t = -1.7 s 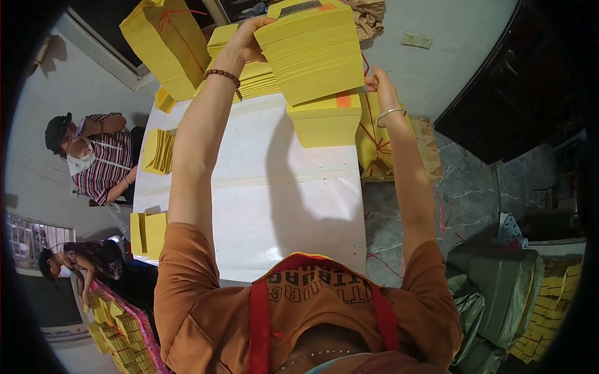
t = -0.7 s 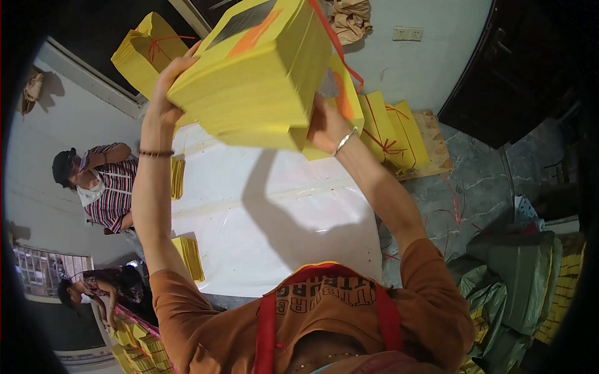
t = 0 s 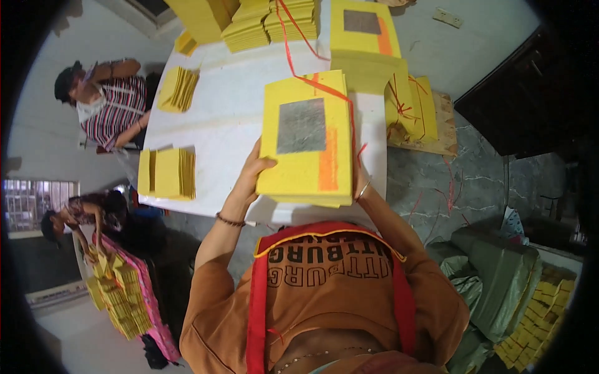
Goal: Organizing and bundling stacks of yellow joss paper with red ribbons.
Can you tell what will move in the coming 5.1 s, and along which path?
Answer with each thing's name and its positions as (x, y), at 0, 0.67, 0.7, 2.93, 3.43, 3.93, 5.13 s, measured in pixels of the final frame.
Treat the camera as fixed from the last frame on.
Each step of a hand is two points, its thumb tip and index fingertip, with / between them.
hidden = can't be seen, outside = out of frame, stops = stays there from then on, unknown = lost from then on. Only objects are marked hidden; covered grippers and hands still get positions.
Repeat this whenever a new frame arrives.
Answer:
thick stack of yellow joss paper with silver foil: (306, 138) (320, 152) (320, 152) (337, 131) stops
red ribbon: (323, 87) (321, 101) (322, 101) (369, 2) (432, 35) (442, 14) (382, 6)
left hand: (275, 162)/(275, 133) (303, 173)/(292, 137) (304, 172)/(292, 135) (354, 0)/outside (397, 11)/(393, 7) outside (376, 1)/outside
right hand: (342, 151)/(321, 151) (365, 133)/(353, 129) (370, 124)/(353, 124) (502, 4)/outside (374, 70)/(371, 76) (418, 21)/(409, 21) (398, 3)/(387, 1)

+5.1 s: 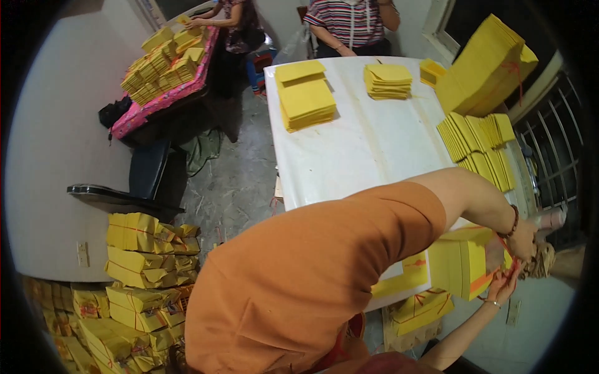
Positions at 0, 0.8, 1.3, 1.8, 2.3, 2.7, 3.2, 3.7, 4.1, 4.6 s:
red ribbon: (513, 264) (501, 261) (493, 260) (499, 263) (491, 274) (499, 281) (492, 267) (494, 262) stops
left hand: (516, 259)/(520, 258) (518, 264)/(514, 266) (500, 241)/(499, 239) (499, 243)/(502, 241) (509, 286)/(511, 288) (504, 273)/(504, 272) (494, 261)/(498, 258) (503, 261)/(503, 264) (502, 250)/(501, 251) (465, 187)/(465, 190)
right hand: (518, 276)/(518, 265) (514, 267)/(516, 264) (491, 293)/(490, 296) (512, 292)/(511, 277) (500, 273)/(500, 268) (502, 276)/(502, 270) (504, 268)/(504, 269) (503, 270)/(508, 267) (494, 273)/(495, 278) (431, 316)/(434, 304)

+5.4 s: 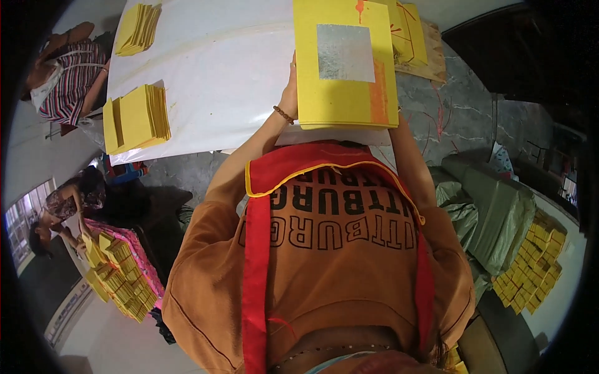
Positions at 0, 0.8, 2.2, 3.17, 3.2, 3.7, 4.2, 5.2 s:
thin bunch of yellow joss paper sheets: hidden hidden (350, 57) (349, 53) (349, 52) (346, 57) (350, 70) (348, 67)
left hand: (294, 64)/(301, 58) (310, 80)/(298, 45) (344, 103)/(361, 88) (337, 109)/(355, 73) (333, 106)/(349, 67) (318, 90)/(326, 58) (309, 97)/(310, 92) (326, 67)/(335, 33)

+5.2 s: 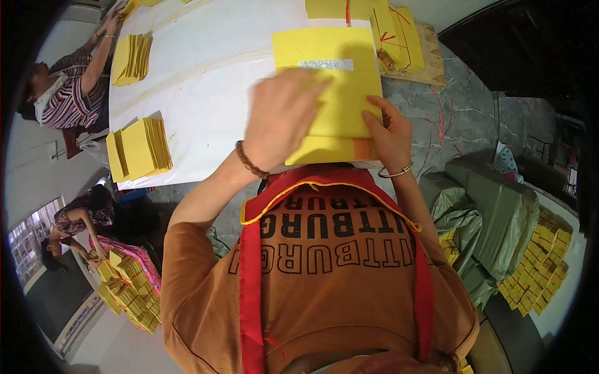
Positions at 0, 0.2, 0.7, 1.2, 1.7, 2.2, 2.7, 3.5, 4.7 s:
thin bunch of yellow joss paper sheets: (330, 103) (329, 107) (330, 104) (331, 93) (232, 85) (232, 85) (233, 79) (237, 91) (237, 91)
left hand: (309, 104)/(313, 70) (337, 127)/(349, 97) (335, 138)/(349, 101) (323, 107)/(340, 81) (243, 99)/(240, 80) (244, 100)/(245, 83) (243, 96)/(250, 81) (284, 107)/(275, 78) (338, 157)/(343, 117)
right hand: (365, 114)/(369, 100) (365, 117)/(367, 102) (347, 164)/(346, 136) (403, 109)/(397, 99) (394, 108)/(389, 102) (395, 109)/(393, 100) (389, 108)/(386, 99) (402, 123)/(382, 93) (363, 153)/(376, 119)

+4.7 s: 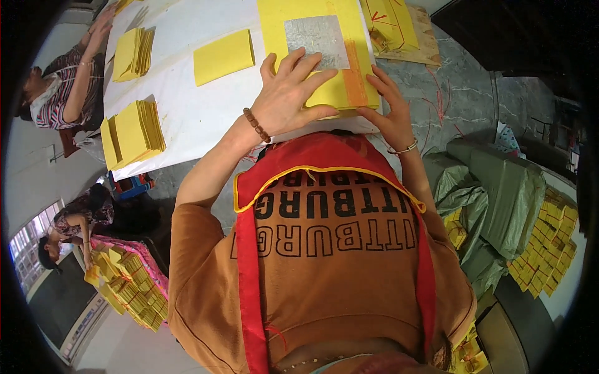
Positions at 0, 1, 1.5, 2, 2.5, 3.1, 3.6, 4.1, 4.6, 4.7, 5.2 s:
left hand: (332, 113)/(334, 71) (333, 104)/(340, 81) (326, 104)/(341, 83) (333, 111)/(343, 85) (329, 89)/(325, 84) (325, 87)/(324, 84) (325, 85)/(322, 84) (325, 84)/(323, 82) (327, 112)/(336, 69) (316, 110)/(325, 67) (285, 75)/(298, 56)
right hand: (359, 110)/(368, 74) (365, 100)/(371, 73) (359, 111)/(372, 72) (363, 113)/(373, 76) (367, 107)/(374, 73) (370, 102)/(378, 80) (369, 101)/(371, 91) (375, 100)/(383, 74) (354, 89)/(349, 60) (357, 83)/(351, 58) (360, 72)/(355, 53)

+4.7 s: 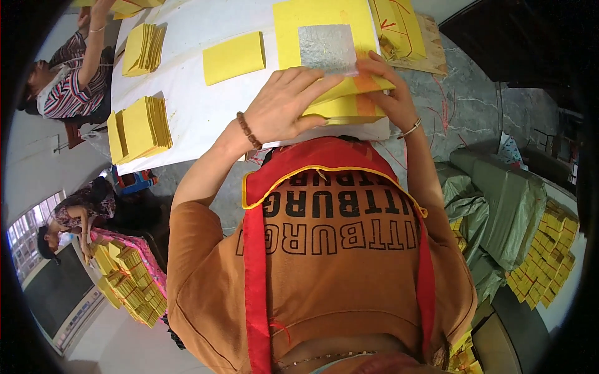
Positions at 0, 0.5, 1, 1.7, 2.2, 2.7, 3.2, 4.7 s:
thin bunch of yellow joss paper sheets: (328, 53) (331, 56) (331, 67) (329, 73) (329, 72) (327, 75) (323, 57) (233, 51)
left hand: (326, 116)/(338, 75) (297, 80)/(310, 62) (298, 97)/(294, 86) (292, 90)/(280, 53) (338, 121)/(347, 76) (332, 115)/(345, 78) (310, 76)/(326, 47) (256, 49)/(255, 38)
right hand: (366, 91)/(362, 66) (370, 81)/(366, 62) (367, 108)/(364, 91) (365, 84)/(364, 71) (367, 83)/(366, 69) (348, 131)/(349, 97) (423, 76)/(410, 55) (382, 84)/(377, 73)

